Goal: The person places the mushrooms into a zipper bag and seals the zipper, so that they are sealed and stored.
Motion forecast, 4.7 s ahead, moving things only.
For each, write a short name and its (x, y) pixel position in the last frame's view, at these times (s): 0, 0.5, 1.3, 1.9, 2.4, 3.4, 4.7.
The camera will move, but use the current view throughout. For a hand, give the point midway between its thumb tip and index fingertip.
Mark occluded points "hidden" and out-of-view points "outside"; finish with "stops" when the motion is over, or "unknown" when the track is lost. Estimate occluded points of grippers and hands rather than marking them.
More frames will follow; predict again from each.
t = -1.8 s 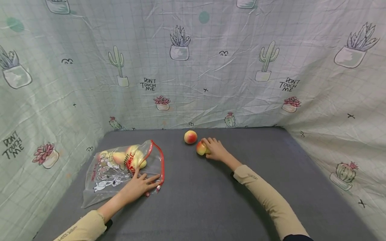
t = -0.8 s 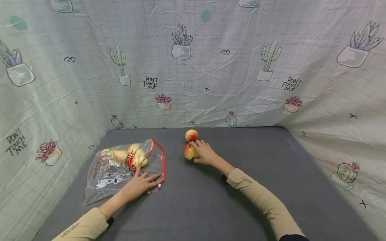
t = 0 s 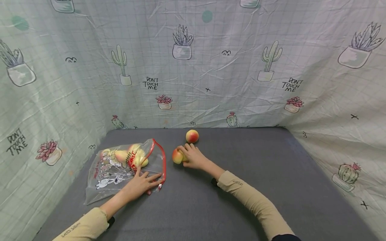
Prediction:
yellow and red toy mushroom: (179, 156) (169, 161) (160, 164) (155, 165) (155, 165) (152, 164) (144, 165)
right hand: (179, 157) (168, 161) (159, 164) (156, 164) (161, 166) (161, 169) (152, 172)

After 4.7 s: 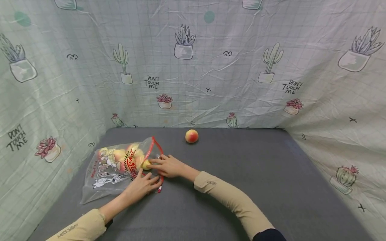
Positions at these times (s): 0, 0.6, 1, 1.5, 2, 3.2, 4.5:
right hand: (151, 171) (151, 172) (150, 172) (149, 172) (150, 172) (157, 166) (183, 142)

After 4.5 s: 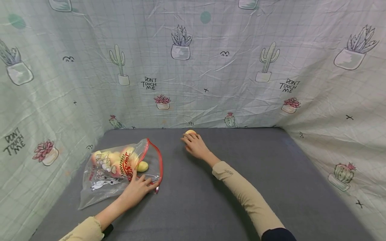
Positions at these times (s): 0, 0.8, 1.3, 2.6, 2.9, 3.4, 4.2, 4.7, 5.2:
yellow and red toy mushroom: (190, 135) (190, 136) (189, 137) (193, 140) (193, 141) (193, 142) (192, 146) (189, 148) (183, 151)
right hand: (182, 143) (186, 135) (185, 137) (191, 142) (190, 142) (190, 144) (189, 149) (185, 150) (179, 154)

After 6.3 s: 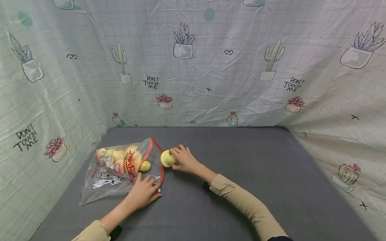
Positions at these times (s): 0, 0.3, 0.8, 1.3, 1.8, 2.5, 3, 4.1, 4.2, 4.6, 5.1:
yellow and red toy mushroom: (168, 159) (163, 163) (159, 168) (160, 168) (159, 168) (157, 167) (153, 166) (151, 164) stops
right hand: (169, 161) (165, 165) (161, 170) (163, 170) (166, 176) (164, 175) (161, 175) (156, 169) (156, 170) (155, 173) (152, 172)

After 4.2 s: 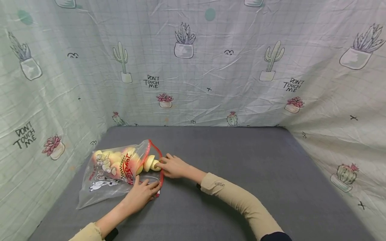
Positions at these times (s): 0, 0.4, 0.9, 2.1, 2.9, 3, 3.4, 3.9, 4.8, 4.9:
yellow and red toy mushroom: (151, 163) (151, 163) (151, 161) (148, 160) (147, 160) (146, 160) stops

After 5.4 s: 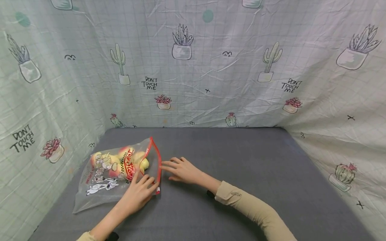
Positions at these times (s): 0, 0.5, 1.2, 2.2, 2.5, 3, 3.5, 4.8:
left hand: (155, 190) (154, 186) (149, 184) (153, 186) (153, 186) (152, 188) stops
right hand: (163, 174) (162, 181) (157, 184) (155, 184) (154, 186) (155, 187) (153, 186) (155, 180)

